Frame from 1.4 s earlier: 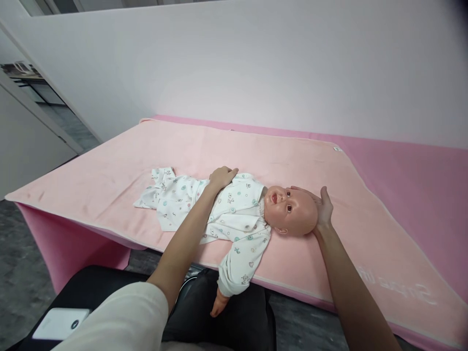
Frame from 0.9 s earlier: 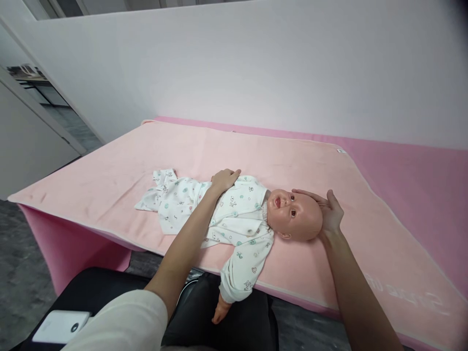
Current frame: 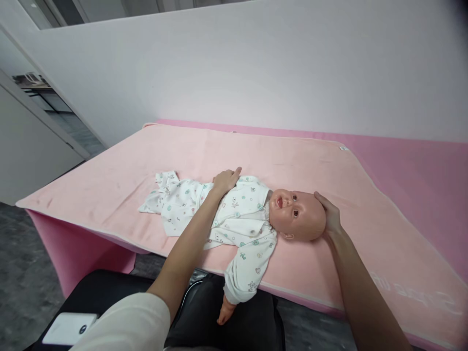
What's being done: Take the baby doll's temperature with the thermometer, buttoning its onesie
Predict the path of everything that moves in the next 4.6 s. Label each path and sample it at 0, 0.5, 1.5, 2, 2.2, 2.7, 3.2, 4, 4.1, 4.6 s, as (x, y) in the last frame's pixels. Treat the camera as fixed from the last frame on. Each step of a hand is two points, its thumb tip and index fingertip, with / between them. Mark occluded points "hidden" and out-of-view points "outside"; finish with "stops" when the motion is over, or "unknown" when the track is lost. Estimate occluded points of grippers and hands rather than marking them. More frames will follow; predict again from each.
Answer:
glass thermometer with blue end: hidden hidden hidden (262, 180) (232, 190) (203, 186) (208, 184) (218, 188) (228, 196) (293, 254)
left hand: (241, 168)/(236, 181) (247, 165)/(247, 172) (248, 173)/(243, 178) (247, 176)/(246, 180) (252, 187)/(253, 189) (258, 205)/(253, 204) (255, 203)/(260, 203) (253, 200)/(260, 201) stops
right hand: (313, 194)/(298, 194) (314, 193)/(297, 192) (249, 190)/(246, 192) (295, 193)/(282, 205) (268, 195)/(257, 205) (237, 197)/(232, 204) (244, 197)/(236, 202) (252, 200)/(251, 190) (260, 209)/(258, 199) (320, 268)/(314, 261)

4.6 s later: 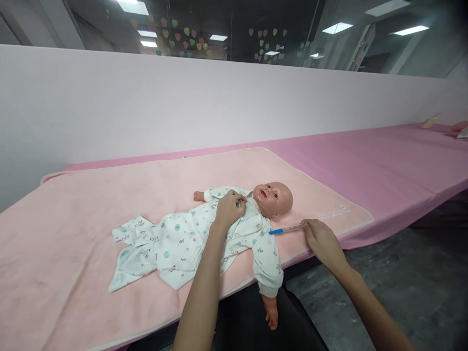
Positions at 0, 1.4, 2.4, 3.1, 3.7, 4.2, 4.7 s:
left hand: (243, 203)/(247, 203) (243, 200)/(244, 203) (249, 215)/(251, 203) (242, 209)/(247, 208) (240, 210)/(244, 205) (238, 219)/(237, 208) (225, 227)/(228, 220)
right hand: (306, 225)/(300, 225) (247, 209)/(242, 208) (251, 211)/(247, 205) (250, 210)/(246, 209) (247, 212)/(245, 209) (243, 224)/(230, 211) (240, 225)/(233, 220)

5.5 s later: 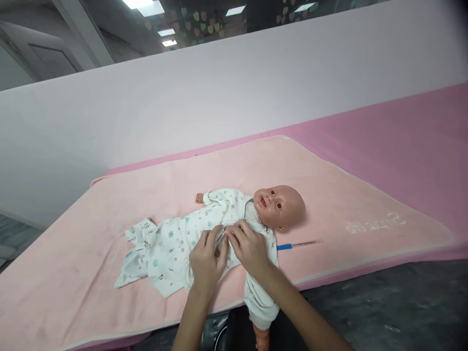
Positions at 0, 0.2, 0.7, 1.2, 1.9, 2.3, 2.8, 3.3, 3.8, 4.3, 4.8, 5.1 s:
left hand: (223, 239)/(222, 229) (222, 239)/(223, 230) (222, 236)/(220, 226) (224, 235)/(224, 233) (220, 236)/(222, 229) (223, 237)/(221, 227) (220, 240)/(223, 232) (217, 242)/(223, 237) (219, 249)/(221, 248) (215, 254)/(215, 255) (213, 272)/(211, 279) (215, 269)/(212, 261)
right hand: (230, 232)/(227, 233) (230, 232)/(227, 233) (229, 232)/(227, 233) (230, 231)/(226, 231) (229, 231)/(226, 231) (230, 232)/(226, 232) (229, 233)/(224, 233) (228, 233)/(225, 234) (229, 236)/(225, 237) (229, 237)/(225, 237) (233, 233)/(229, 232) (227, 249)/(215, 242)

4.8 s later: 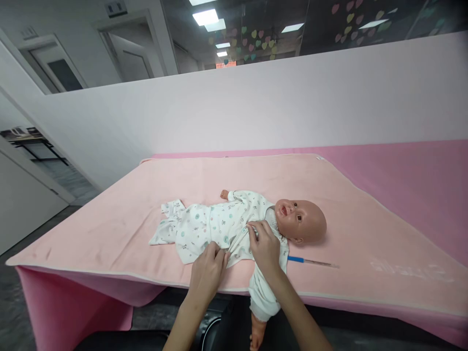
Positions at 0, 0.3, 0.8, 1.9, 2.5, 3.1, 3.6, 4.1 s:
white patterned baby onesie: (225, 230) (226, 232) (226, 236) (224, 242) stops
left hand: (227, 253)/(224, 258) (230, 251)/(228, 244) (229, 247)/(229, 238) (226, 255)/(231, 248) (228, 255)/(232, 245) (232, 248)/(231, 246) (228, 247)/(229, 243) (230, 250)/(229, 240)
right hand: (251, 226)/(247, 225) (243, 238)/(234, 229) (237, 246)/(232, 241) (236, 256)/(232, 249) (236, 246)/(231, 242) stops

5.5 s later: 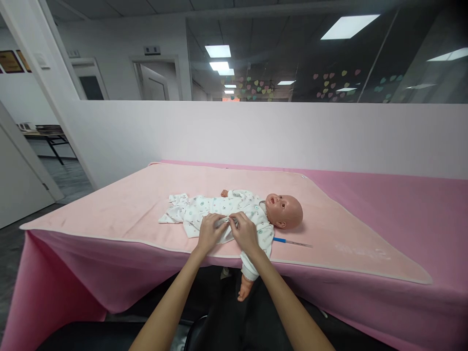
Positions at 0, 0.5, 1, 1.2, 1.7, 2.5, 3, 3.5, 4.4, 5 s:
glass thermometer with blue end: (290, 242) (290, 242) (290, 242) (290, 242) (290, 242) (289, 241) (291, 220) (271, 173) (258, 196) (263, 184)
left hand: (228, 223)/(227, 221) (229, 223)/(224, 225) (228, 223)/(226, 226) (226, 223)/(225, 226) (208, 216)/(210, 213) (217, 216)/(215, 210) (208, 213)/(208, 210) stops
right hand: (232, 219)/(228, 219) (231, 219)/(228, 219) (231, 219)/(228, 220) (231, 219)/(229, 219) (233, 218)/(230, 218) (297, 236)/(299, 229) (313, 210)/(315, 225) (279, 180)/(292, 191) (273, 176)/(291, 188) (268, 182)/(280, 194)

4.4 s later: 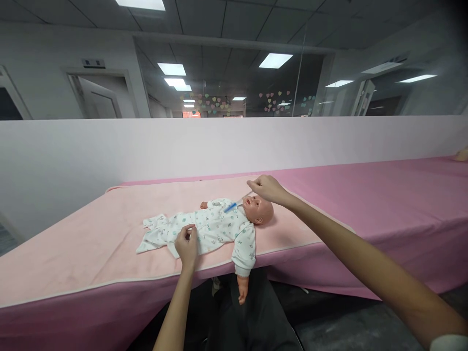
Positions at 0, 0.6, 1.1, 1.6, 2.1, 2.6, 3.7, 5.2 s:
glass thermometer with blue end: (239, 201) (241, 190) (237, 190) (243, 203) (241, 205) (243, 200) (239, 205) (264, 223)
right hand: (247, 183)/(262, 189) (244, 188)/(256, 196) (248, 186)/(259, 195) (247, 184)/(258, 196) (244, 184)/(258, 197) (249, 178)/(260, 191) (248, 184)/(260, 196) (271, 204)/(279, 218)

